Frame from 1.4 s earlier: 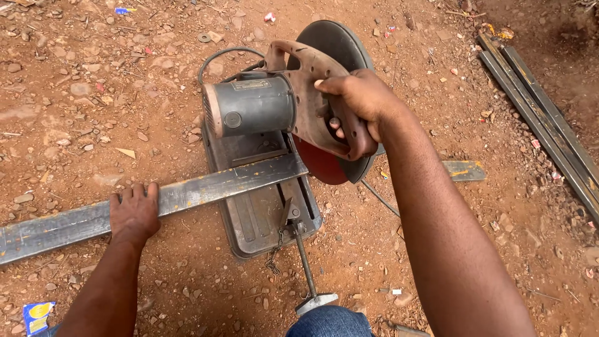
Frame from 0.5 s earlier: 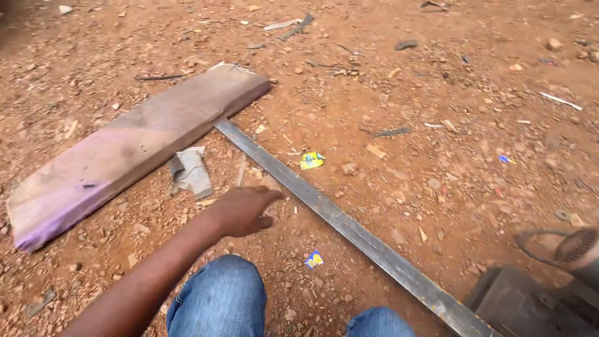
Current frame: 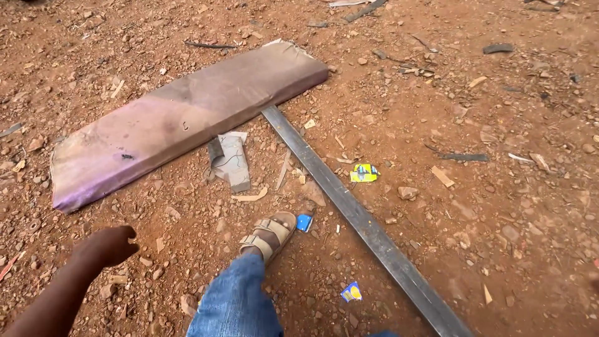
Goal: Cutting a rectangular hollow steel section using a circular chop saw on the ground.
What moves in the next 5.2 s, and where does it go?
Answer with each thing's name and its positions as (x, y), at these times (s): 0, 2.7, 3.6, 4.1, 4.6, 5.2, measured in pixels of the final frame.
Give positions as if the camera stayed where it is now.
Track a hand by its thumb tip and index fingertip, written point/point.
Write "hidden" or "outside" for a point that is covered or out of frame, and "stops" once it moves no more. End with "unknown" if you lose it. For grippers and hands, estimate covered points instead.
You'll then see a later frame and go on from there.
long rectangular steel tube: (365, 225) (414, 258) outside outside outside outside
left hand: (139, 247)/(134, 241) (338, 243)/(356, 234) unknown
right hand: (530, 273)/(550, 252) (442, 267)/(446, 267) unknown

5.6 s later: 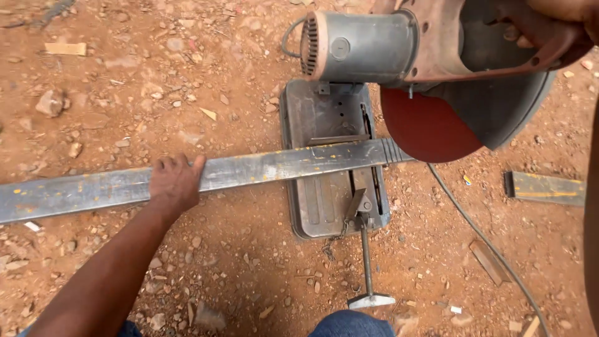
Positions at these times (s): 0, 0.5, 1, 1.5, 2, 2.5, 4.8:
long rectangular steel tube: (211, 174) (260, 195) (201, 183) (213, 169) (213, 164) (213, 167) hidden
circular chop saw: (407, 61) (391, 66) (364, 75) (382, 73) (376, 96) (368, 106) (357, 107)
left hand: (191, 179)/(199, 164) (239, 194)/(247, 165) (170, 193)/(179, 162) (183, 181)/(191, 167) (184, 177)/(195, 159) (186, 171)/(201, 149) unknown

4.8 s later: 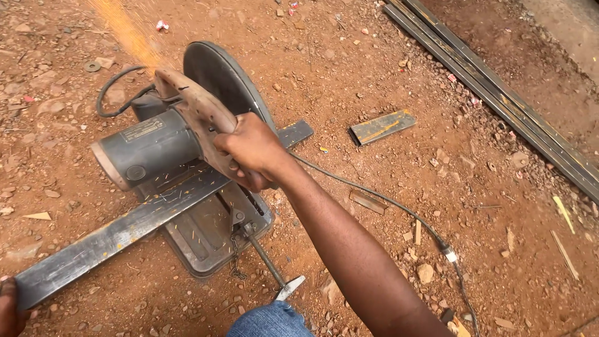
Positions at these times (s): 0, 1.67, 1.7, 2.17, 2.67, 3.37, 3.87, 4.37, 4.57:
long rectangular steel tube: hidden (123, 234) (125, 235) (122, 228) (117, 233) (126, 238) (110, 240) stops
circular chop saw: (192, 136) (199, 141) (200, 141) (196, 135) (195, 142) (206, 142) (203, 120) (194, 121) (198, 119)
right hand: (219, 144)/(224, 148) (225, 154)/(228, 155) (223, 151)/(227, 152) (223, 149)/(231, 157) (221, 155)/(226, 160) (235, 153)/(241, 151) (221, 99)/(228, 107) (218, 100)/(223, 105) (216, 99)/(224, 101)

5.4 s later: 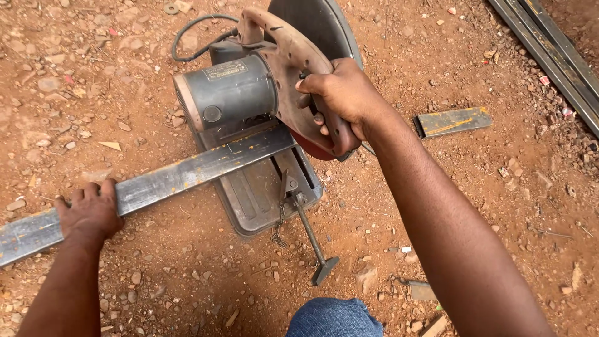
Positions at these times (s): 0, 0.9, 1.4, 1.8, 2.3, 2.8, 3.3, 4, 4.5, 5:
long rectangular steel tube: (150, 187) (142, 183) (146, 180) (143, 179) (129, 186) (137, 181) (171, 170) (172, 167) (166, 171) (166, 169)
circular chop saw: (273, 89) (272, 72) (266, 74) (262, 83) (264, 66) (268, 82) (269, 80) (267, 83) stops
left hand: (112, 214)/(113, 180) (124, 215)/(117, 174) (118, 216)/(115, 181) (105, 204)/(109, 172) (99, 206)/(97, 181) (101, 207)/(99, 178) (117, 213)/(101, 188) (112, 209)/(91, 191) (111, 214)/(90, 186) (110, 212)/(89, 192)
right hand: (301, 82)/(303, 85) (306, 53)/(302, 59) (299, 59)/(299, 67) (301, 83)/(298, 83) (290, 22)/(299, 26) (302, 84)/(304, 94) (295, 93)/(298, 104) (291, 95)/(294, 109) (290, 100)/(293, 113) (289, 103)/(293, 113)

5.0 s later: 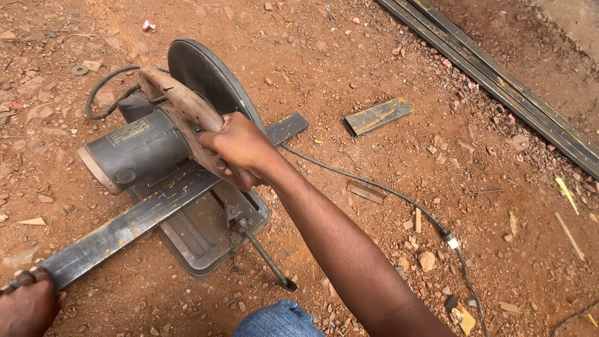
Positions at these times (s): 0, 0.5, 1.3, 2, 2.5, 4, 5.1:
long rectangular steel tube: (122, 230) (120, 229) (110, 237) (111, 240) (100, 250) (104, 248) (69, 264)
left hand: (65, 291)/(37, 276) (64, 288)/(36, 276) (58, 276)/(47, 253) (72, 285)/(57, 262) (66, 281)/(54, 266) (77, 283)/(66, 237) (7, 313)/(6, 304)
right hand: (204, 142)/(211, 150) (206, 147)/(214, 152) (211, 136)/(220, 145) (210, 141)/(216, 146) (216, 139)/(222, 142) (208, 118)/(217, 109) (206, 110)/(210, 115)

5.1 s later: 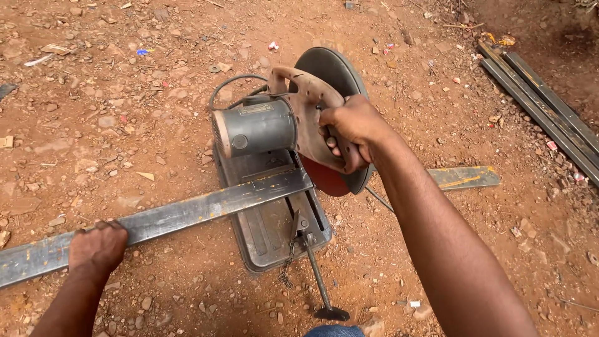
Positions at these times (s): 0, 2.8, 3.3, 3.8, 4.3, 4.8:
long rectangular steel tube: (159, 221) hidden (199, 208) (200, 209) (199, 212) (198, 214)
circular chop saw: (293, 126) (293, 134) (299, 127) (296, 137) (298, 138) (302, 138)
right hand: (324, 122)/(325, 128) (312, 160)/(314, 159) (313, 134)/(316, 143) (314, 152)/(317, 158) (315, 155)/(321, 160) (326, 154)/(330, 161)

